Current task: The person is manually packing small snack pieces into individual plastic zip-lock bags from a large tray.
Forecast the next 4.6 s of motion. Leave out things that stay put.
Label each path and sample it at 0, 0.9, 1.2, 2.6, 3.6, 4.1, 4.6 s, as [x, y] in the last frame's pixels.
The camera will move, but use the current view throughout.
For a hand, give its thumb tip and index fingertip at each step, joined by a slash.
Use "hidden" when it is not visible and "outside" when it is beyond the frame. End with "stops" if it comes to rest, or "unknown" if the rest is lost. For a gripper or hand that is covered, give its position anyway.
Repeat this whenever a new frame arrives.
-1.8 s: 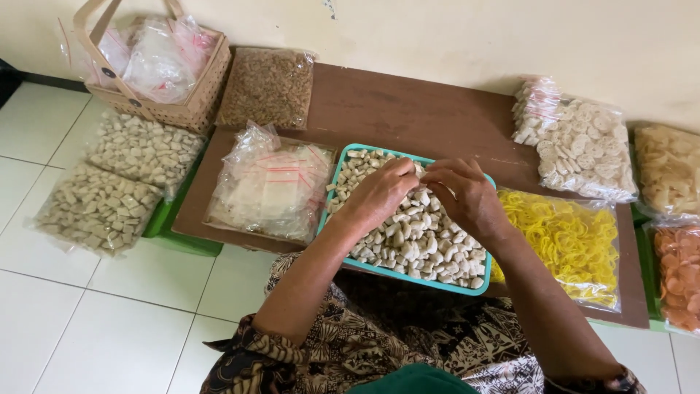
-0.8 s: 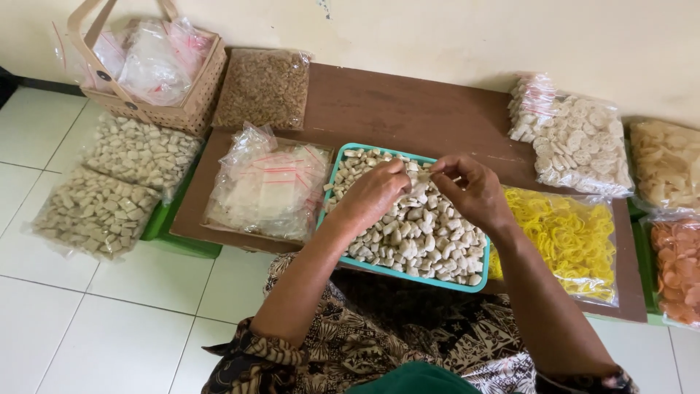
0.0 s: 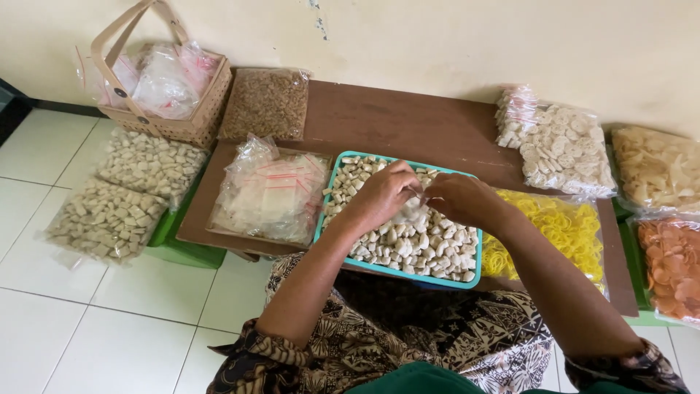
small clear zip-lock bag of snack pieces: [412, 205] [379, 176] [375, 179] [392, 198] [390, 169] [406, 170] [409, 164]
left hand: [414, 194]/[415, 193] [388, 191]/[382, 174] [386, 197]/[384, 173] [401, 217]/[404, 202] [392, 184]/[393, 168] [408, 183]/[409, 170] [412, 172]/[414, 166]
right hand: [431, 204]/[425, 203] [387, 231]/[384, 222] [390, 228]/[389, 217] [402, 193]/[392, 181] [449, 167]/[445, 158] [446, 181]/[441, 177] [446, 190]/[442, 179]

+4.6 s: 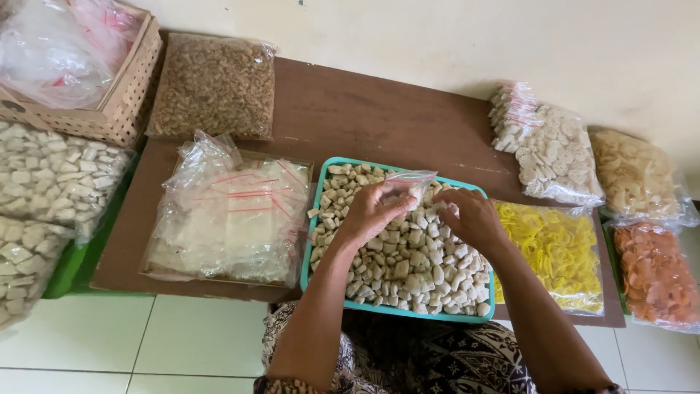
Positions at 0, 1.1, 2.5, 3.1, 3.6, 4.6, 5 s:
small clear zip-lock bag of snack pieces: [409, 189] [426, 205] [414, 208] [412, 210] [405, 222] [403, 186] [408, 194]
left hand: [415, 202]/[412, 190] [417, 223]/[420, 217] [408, 186]/[427, 179] [406, 184]/[427, 172] [410, 188]/[429, 177] [407, 202]/[403, 186] [406, 207]/[404, 195]
right hand: [441, 213]/[436, 200] [443, 195]/[444, 187] [428, 199]/[422, 188] [427, 203]/[418, 191] [415, 206]/[410, 202] [424, 230]/[420, 223] [431, 221]/[429, 210]

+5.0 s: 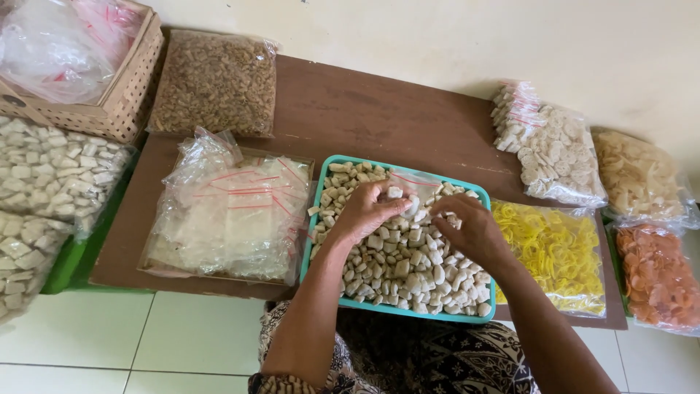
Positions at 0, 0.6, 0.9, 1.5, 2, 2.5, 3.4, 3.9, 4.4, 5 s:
small clear zip-lock bag of snack pieces: [413, 194] [418, 202] [416, 205] [416, 200] [398, 178] [395, 180] [408, 205] [407, 205] [397, 184] [381, 174]
left hand: [411, 207]/[409, 195] [411, 216]/[416, 204] [409, 213]/[413, 205] [410, 208]/[418, 194] [401, 185]/[401, 169] [395, 186]/[393, 176] [403, 209]/[410, 187] [403, 205]/[409, 189] [387, 179]/[394, 173] [374, 164]/[380, 167]
right hand: [434, 222]/[433, 211] [433, 188]/[435, 180] [429, 196]/[424, 185] [424, 201]/[427, 193] [438, 225]/[431, 220] [402, 227]/[396, 212] [422, 190]/[427, 182] [421, 192]/[409, 185] [433, 190]/[426, 183] [402, 203]/[395, 189]

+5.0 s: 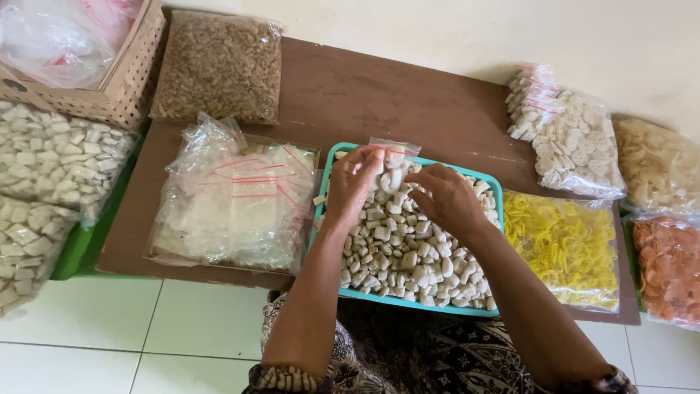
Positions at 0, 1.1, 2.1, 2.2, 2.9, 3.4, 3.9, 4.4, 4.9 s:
small clear zip-lock bag of snack pieces: [392, 164] [371, 155] [407, 185] [407, 185] [407, 191] [408, 192] [408, 191] [415, 197] [540, 145]
left hand: [385, 154]/[391, 157] [358, 146]/[364, 146] [398, 162]/[412, 155] [402, 163]/[415, 157] [405, 167]/[419, 157] [408, 170]/[421, 161] [406, 170]/[419, 163] [425, 193]/[425, 184] [405, 182]/[407, 164]
right hand: [413, 194]/[406, 180] [375, 214]/[376, 211] [425, 173]/[425, 162] [430, 175]/[426, 164] [421, 179]/[419, 168] [427, 181]/[421, 173] [425, 179]/[423, 173] [431, 190]/[431, 171] [565, 145]/[563, 139]

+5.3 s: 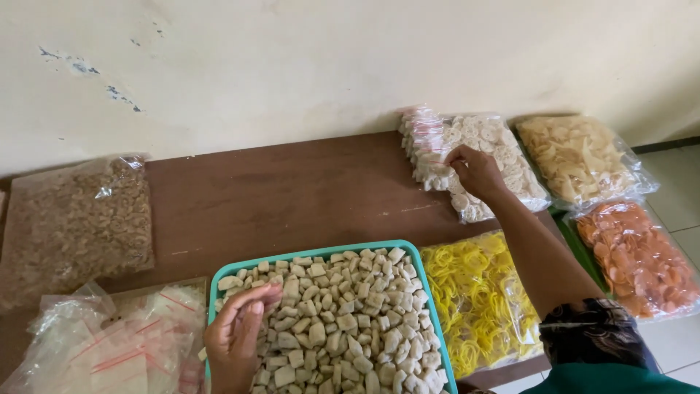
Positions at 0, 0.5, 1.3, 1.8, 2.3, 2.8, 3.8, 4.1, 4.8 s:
small clear zip-lock bag of snack pieces: [434, 170] [437, 165] [423, 191] stops
small clear zip-lock bag with red strip: hidden hidden hidden hidden [124, 371] outside [333, 328] [334, 328] [332, 354]
left hand: [260, 307]/[268, 290] [263, 306]/[271, 290] [145, 388]/[130, 367] [161, 340]/[121, 342] [117, 374]/[101, 364] outside [327, 354]/[308, 297] [327, 327]/[325, 319] [337, 350]/[322, 351]
right hand: [454, 165]/[450, 165] [464, 162]/[454, 149] [480, 315]/[468, 310] [464, 324]/[456, 325] [461, 327]/[454, 323] [458, 328]/[451, 329] [343, 329]/[345, 286] [341, 327]/[345, 287] [348, 357]/[341, 343]

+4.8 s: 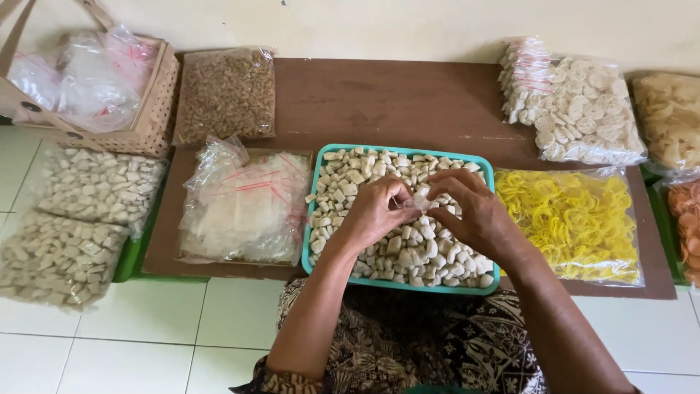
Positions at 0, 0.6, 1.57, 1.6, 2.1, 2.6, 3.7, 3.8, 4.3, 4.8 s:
small clear zip-lock bag with red strip: [416, 208] [417, 216] [406, 210] [399, 203] [384, 197] [401, 203] [403, 194] [403, 192] [427, 202] [406, 197]
left hand: [419, 209]/[407, 206] [403, 213]/[404, 209] [390, 202]/[392, 209] [383, 198]/[385, 205] [367, 194]/[371, 194] [382, 201]/[387, 205] [389, 193]/[390, 198] [387, 195]/[389, 198] [410, 198]/[415, 204] [390, 200]/[395, 205]
right hand: [429, 213]/[427, 198] [447, 221]/[443, 214] [427, 213]/[421, 191] [425, 216]/[421, 187] [401, 245]/[393, 242] [441, 204]/[439, 185] [416, 242]/[413, 235] [415, 235]/[416, 230] [438, 192]/[432, 187] [438, 217]/[433, 200]

